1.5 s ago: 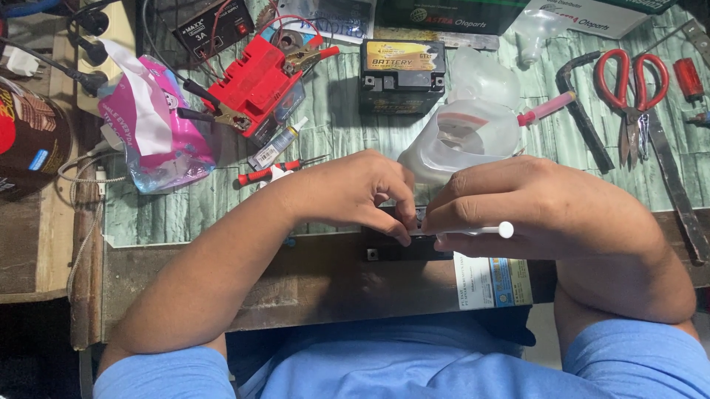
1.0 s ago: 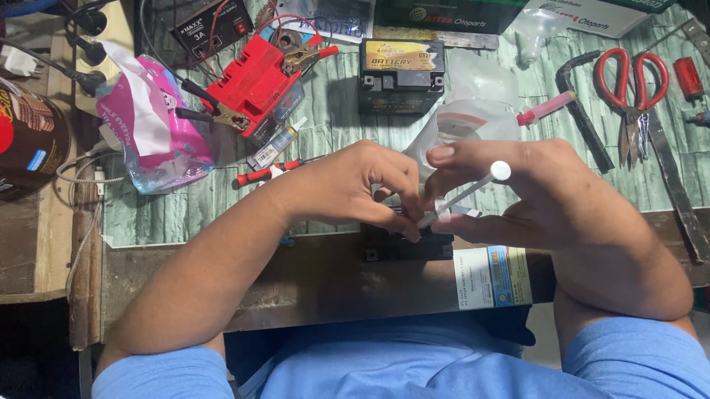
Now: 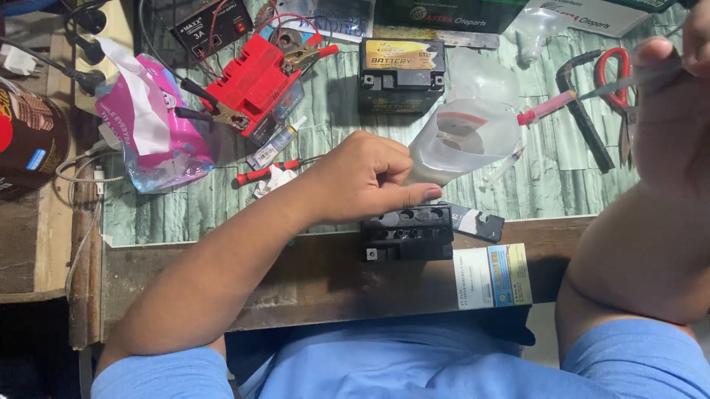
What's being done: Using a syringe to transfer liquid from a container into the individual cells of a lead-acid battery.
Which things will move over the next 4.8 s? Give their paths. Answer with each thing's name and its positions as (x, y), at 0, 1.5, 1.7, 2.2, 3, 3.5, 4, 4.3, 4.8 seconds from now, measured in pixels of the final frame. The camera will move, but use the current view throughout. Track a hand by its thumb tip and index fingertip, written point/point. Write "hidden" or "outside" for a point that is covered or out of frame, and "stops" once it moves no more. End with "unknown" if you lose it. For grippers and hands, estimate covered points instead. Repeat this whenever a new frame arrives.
thin clear syringe with white plunger: (638, 80) (577, 89) (576, 89) (576, 88) (559, 93) (558, 92) (605, 105) (535, 228) (447, 238)
left hand: (433, 194)/(375, 189) (475, 326)/(427, 300) (475, 326)/(426, 301) (475, 327)/(429, 302) (475, 326)/(427, 303) (474, 323)/(426, 302) (385, 183)/(387, 194) (389, 183)/(392, 195) (392, 196)/(396, 207)
right hand: (695, 98)/(662, 101) (674, 47)/(641, 96) (681, 38)/(635, 88) (693, 44)/(618, 76) (658, 36)/(597, 60) (660, 35)/(597, 58) (696, 112)/(692, 107) (598, 247)/(560, 254) (485, 249)/(449, 258)

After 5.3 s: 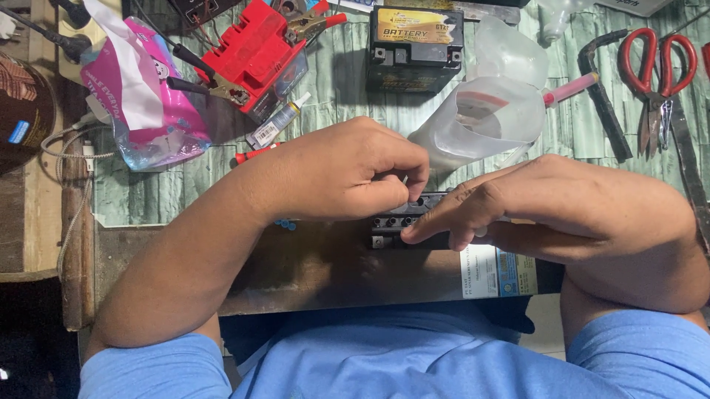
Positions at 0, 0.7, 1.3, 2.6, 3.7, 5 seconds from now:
thin clear syringe with white plunger: (455, 228) (454, 225) (454, 228) (450, 230) (456, 225) (470, 223)
left hand: (394, 189)/(404, 199) (390, 218)/(408, 220) (415, 234)/(421, 227) (408, 227)/(420, 227) (414, 227)/(439, 213) (415, 224)/(429, 202)
right hand: (493, 235)/(450, 245) (463, 251)/(442, 237) (465, 256)/(460, 237) (479, 245)/(466, 240) (475, 241)/(474, 231) (503, 234)/(520, 219)

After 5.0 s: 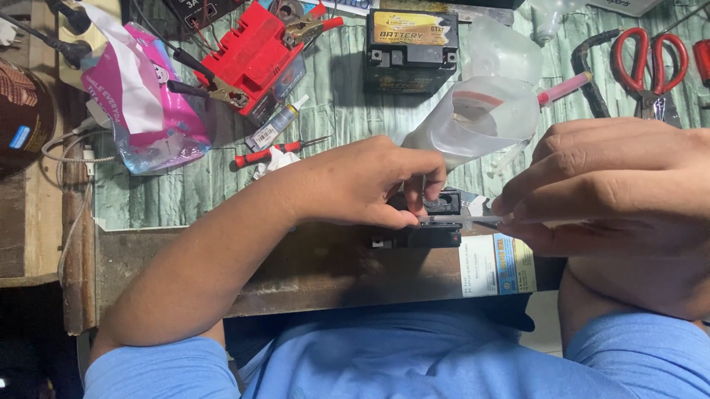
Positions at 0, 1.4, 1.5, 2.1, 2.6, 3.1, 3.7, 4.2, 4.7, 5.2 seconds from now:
thin clear syringe with white plunger: (466, 221) (489, 216) (489, 216) (475, 197) (548, 164) (621, 60) (569, 56) (524, 126) (463, 221) (424, 224)
left hand: (412, 223)/(426, 201) (411, 221)/(419, 201) (409, 221)/(420, 200) (424, 226)/(425, 191) (442, 207)/(436, 158) (434, 129)/(419, 110) (433, 125)/(418, 108) (424, 114)/(416, 104) (421, 127)/(414, 125) (413, 155)/(409, 149)
right hand: (497, 229)/(514, 215) (546, 229)/(600, 203) (544, 232)/(599, 206) (478, 237)/(487, 163) (509, 189)/(530, 152) (698, 38)/(662, 24) (599, 35)/(631, 1) unknown

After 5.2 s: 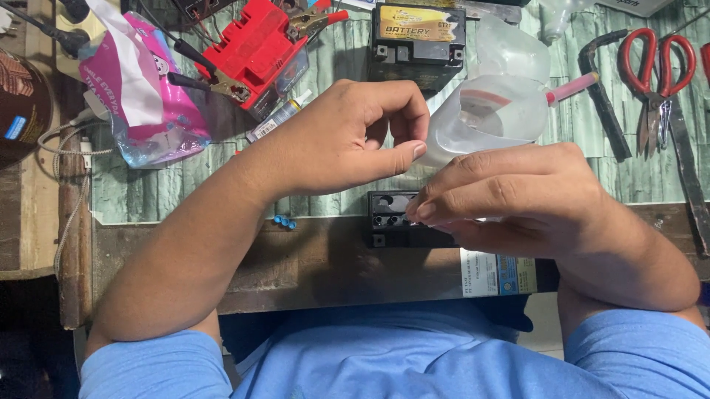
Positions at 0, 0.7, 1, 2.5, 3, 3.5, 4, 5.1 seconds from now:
thin clear syringe with white plunger: (433, 222) (384, 221) (381, 214) (439, 218) (442, 220) (448, 218) (453, 217) (470, 215)
left hand: (421, 151)/(418, 145) (366, 226)/(371, 197) (354, 179)/(374, 166) (406, 228)/(412, 196) (401, 221)/(406, 197) (398, 222)/(397, 202) (397, 223)/(394, 203) (399, 223)/(390, 206)
right hand: (432, 231)/(425, 214) (401, 229)/(369, 217) (397, 224)/(371, 201) (461, 230)/(454, 217) (469, 232)/(462, 215) (473, 225)/(480, 207) (501, 229)/(492, 201) (537, 227)/(535, 198)

